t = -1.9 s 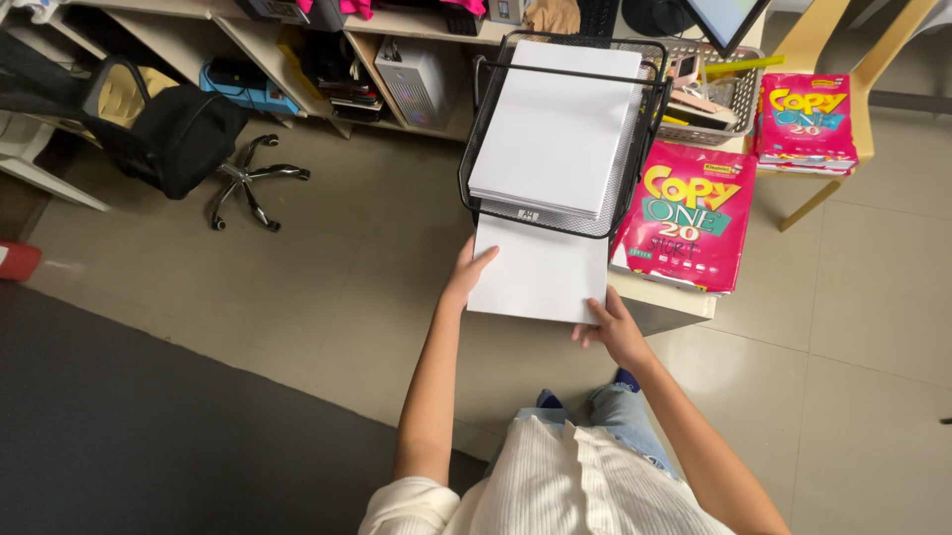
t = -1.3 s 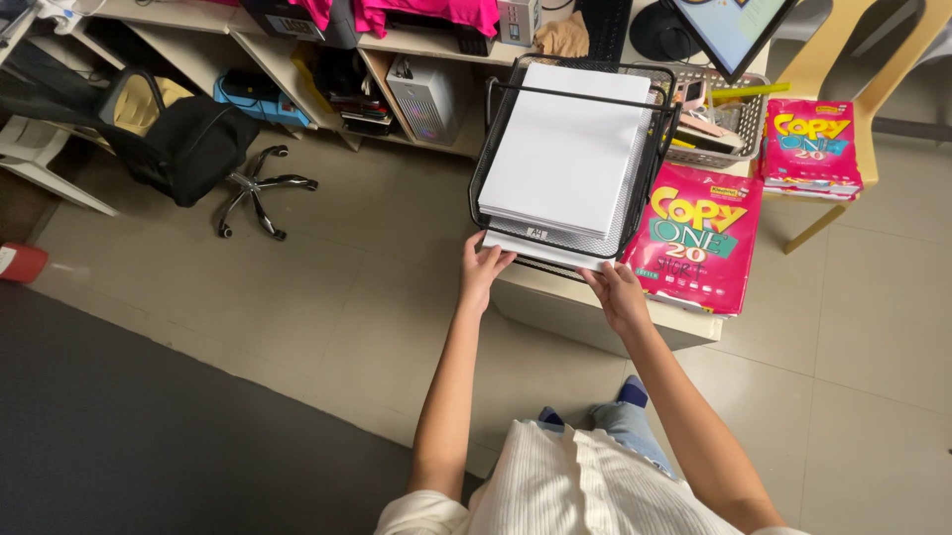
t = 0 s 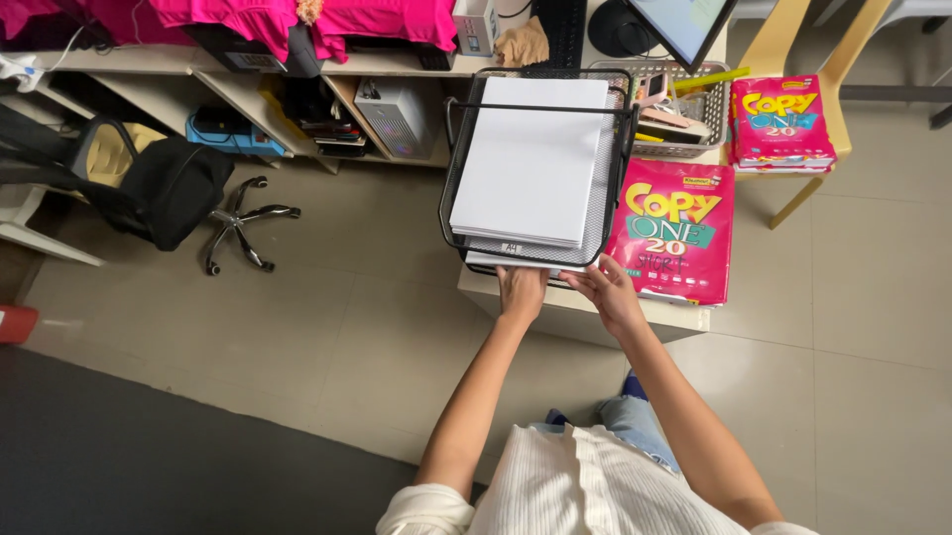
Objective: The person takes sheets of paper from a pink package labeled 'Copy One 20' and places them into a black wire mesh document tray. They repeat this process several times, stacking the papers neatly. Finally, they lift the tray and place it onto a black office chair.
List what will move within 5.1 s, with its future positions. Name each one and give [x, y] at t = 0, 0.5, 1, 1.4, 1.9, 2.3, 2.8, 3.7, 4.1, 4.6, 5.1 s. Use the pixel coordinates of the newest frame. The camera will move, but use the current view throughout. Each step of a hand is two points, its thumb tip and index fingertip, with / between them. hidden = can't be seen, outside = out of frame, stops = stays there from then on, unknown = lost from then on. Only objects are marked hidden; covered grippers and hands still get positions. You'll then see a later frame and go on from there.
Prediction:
stack of white paper sheets: [524, 263] [518, 262] [523, 261] [521, 263] [520, 266] [523, 278] [543, 295] [715, 292] [690, 262] [661, 228] [665, 231]
left hand: [548, 264]/[545, 258] [551, 263]/[545, 255] [568, 263]/[550, 241] [577, 264]/[553, 230] [558, 272]/[548, 259] [549, 302]/[546, 285] [532, 309]/[527, 293] [574, 267]/[560, 237] [568, 264]/[557, 241] [589, 256]/[579, 222] [592, 258]/[571, 233]
right hand: [591, 264]/[581, 257] [598, 257]/[585, 248] [594, 234]/[583, 224] [590, 229]/[583, 214] [582, 259]/[574, 243] [581, 288]/[572, 283] [594, 302]/[591, 280] [765, 348]/[761, 327] [729, 310]/[724, 294] [694, 269]/[701, 263] [620, 260]/[614, 248]

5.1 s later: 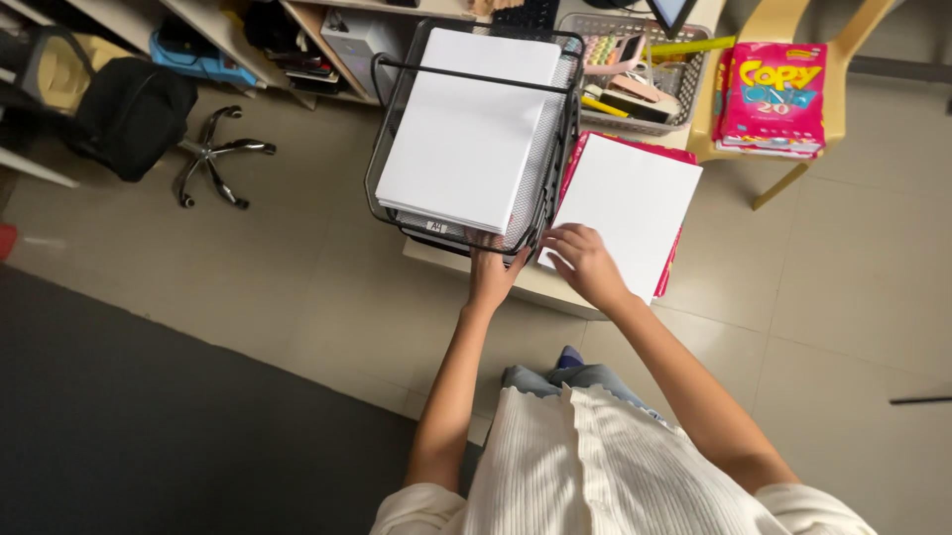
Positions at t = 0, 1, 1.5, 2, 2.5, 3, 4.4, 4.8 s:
left hand: [528, 249]/[510, 220] [454, 270]/[454, 257] [446, 300]/[448, 288] [447, 282]/[460, 270] [388, 272]/[404, 254] [368, 259]/[389, 249] [413, 226]/[402, 210] [416, 227]/[404, 211]
right hand: [552, 256]/[546, 243] [508, 295]/[505, 289] [536, 257]/[542, 253] [502, 271]/[503, 276] [504, 287]/[512, 271] [499, 299]/[510, 281] [514, 255]/[519, 242] [512, 257]/[515, 243]

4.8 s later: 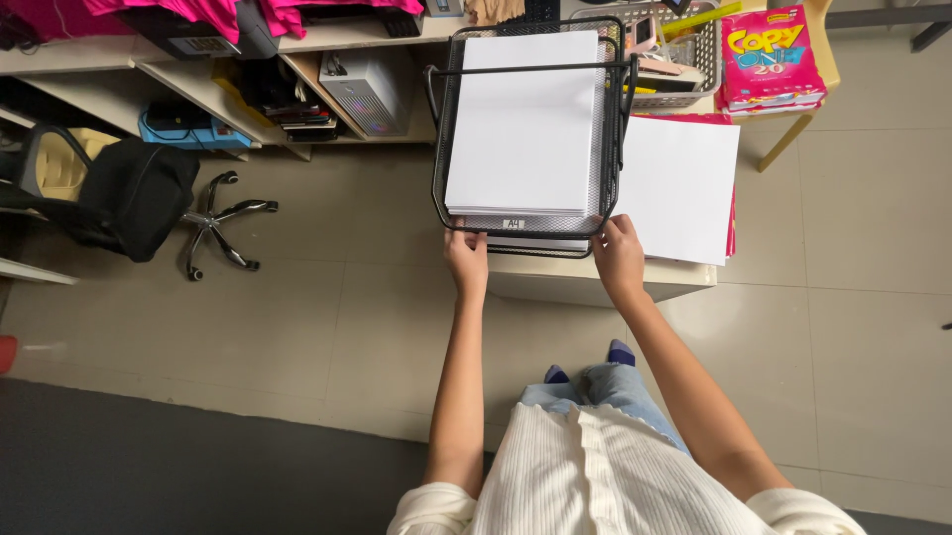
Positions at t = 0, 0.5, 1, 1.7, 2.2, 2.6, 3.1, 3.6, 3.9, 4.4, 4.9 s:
left hand: [481, 230]/[467, 217] [489, 240]/[474, 224] [672, 228]/[666, 200] [691, 71]/[649, 47] [670, 88]/[654, 70] [677, 64]/[638, 50] [681, 82]/[675, 74] [663, 135]/[657, 125] [652, 141]/[640, 127] [600, 218]/[577, 224] [560, 237]/[536, 246]
right hand: [595, 236]/[596, 220] [593, 236]/[596, 217] [654, 174]/[644, 170] [618, 43]/[608, 37] [616, 40]/[608, 35] [605, 65]/[606, 66] [597, 60]/[586, 48] [592, 66]/[581, 41] [591, 64]/[581, 44] [595, 67]/[582, 55] [598, 73]/[590, 66]

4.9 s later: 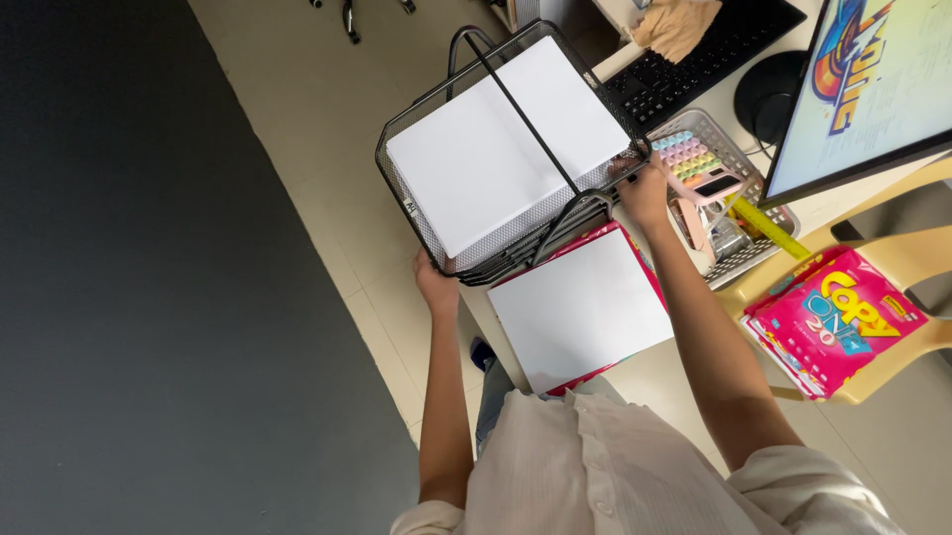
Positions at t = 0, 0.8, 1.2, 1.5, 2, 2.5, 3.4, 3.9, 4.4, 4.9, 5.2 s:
stack of white paper sheets: hidden [405, 229] [402, 222] [416, 226] hidden hidden hidden [622, 110] [661, 91] [783, 157] [686, 311]
left hand: [451, 251]/[430, 238] [426, 260]/[427, 244] [427, 252]/[422, 231] [442, 249]/[440, 229] [433, 240]/[428, 216] [459, 252]/[462, 235] [450, 243]/[446, 228] [449, 256]/[451, 244] [452, 272]/[457, 264] [576, 303]/[586, 287] [636, 256]/[627, 199]
right hand: [617, 175]/[618, 163] [621, 191]/[625, 177] [611, 178]/[615, 177] [612, 181]/[609, 184] [622, 178]/[613, 163] [618, 185]/[611, 184] [616, 183]/[613, 171] [648, 163]/[651, 149] [713, 124]/[727, 121] [885, 218]/[878, 215] [778, 363]/[775, 358]

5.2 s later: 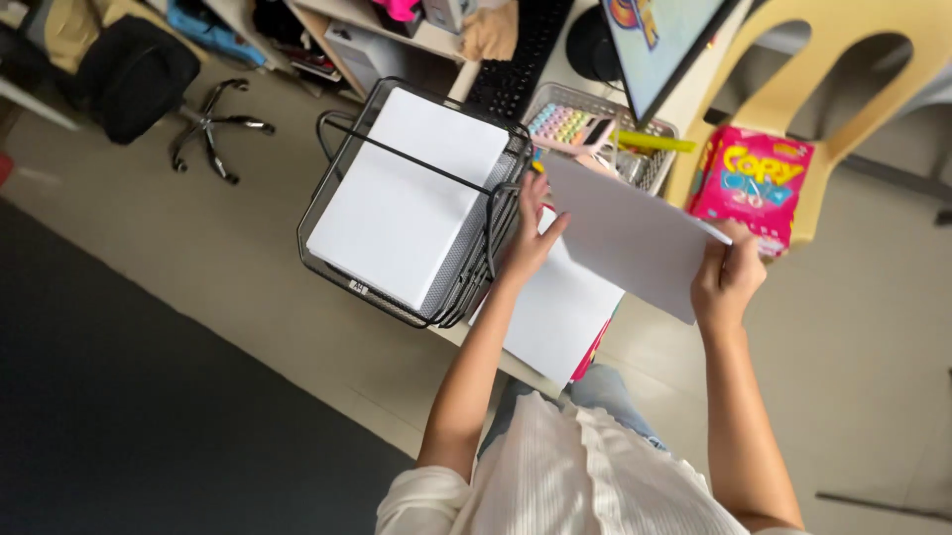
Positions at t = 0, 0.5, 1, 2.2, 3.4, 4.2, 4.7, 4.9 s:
stack of white paper sheets: [553, 315] [553, 315] [553, 315] [572, 318] [595, 292] [511, 411] [418, 394] [387, 364]
stack of white paper sheets: [628, 235] [594, 296] [583, 315] hidden hidden hidden hidden hidden
left hand: [562, 216]/[527, 175] [531, 283]/[528, 267] [539, 269]/[534, 260] [538, 290]/[519, 270] [540, 288]/[536, 273] [455, 426]/[457, 403] [367, 403]/[375, 378] [342, 368]/[352, 345]
right hand: [720, 231]/[715, 229] [639, 323]/[661, 314] [632, 321]/[640, 328] [615, 325]/[626, 323] [622, 320]/[633, 307] [555, 459]/[561, 445] [461, 440]/[470, 423] [433, 404]/[442, 388]

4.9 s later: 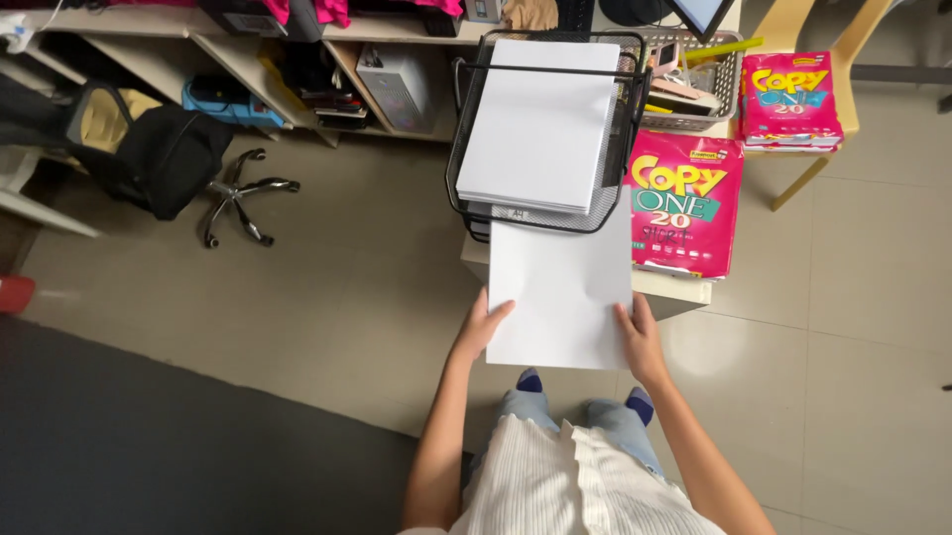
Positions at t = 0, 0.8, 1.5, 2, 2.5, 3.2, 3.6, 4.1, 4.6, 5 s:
stack of white paper sheets: [559, 285] [534, 255] [522, 234] [525, 230] [525, 235] [517, 234] [521, 236] stops
left hand: [513, 303]/[509, 286] [493, 225]/[498, 221] [468, 222]/[495, 242] [499, 234]/[495, 241] [489, 223]/[496, 224] [481, 221]/[466, 202] [487, 223]/[474, 206] [486, 226]/[464, 238] [491, 231]/[480, 227] [567, 269]/[577, 262]
right hand: [619, 307]/[618, 295] [577, 264]/[586, 240] [589, 221]/[582, 219] [592, 221]/[588, 211] [586, 214]/[586, 207] [575, 219]/[593, 202] [580, 230]/[589, 212] [581, 235]/[586, 223] [576, 240]/[585, 224] [625, 240]/[632, 230]

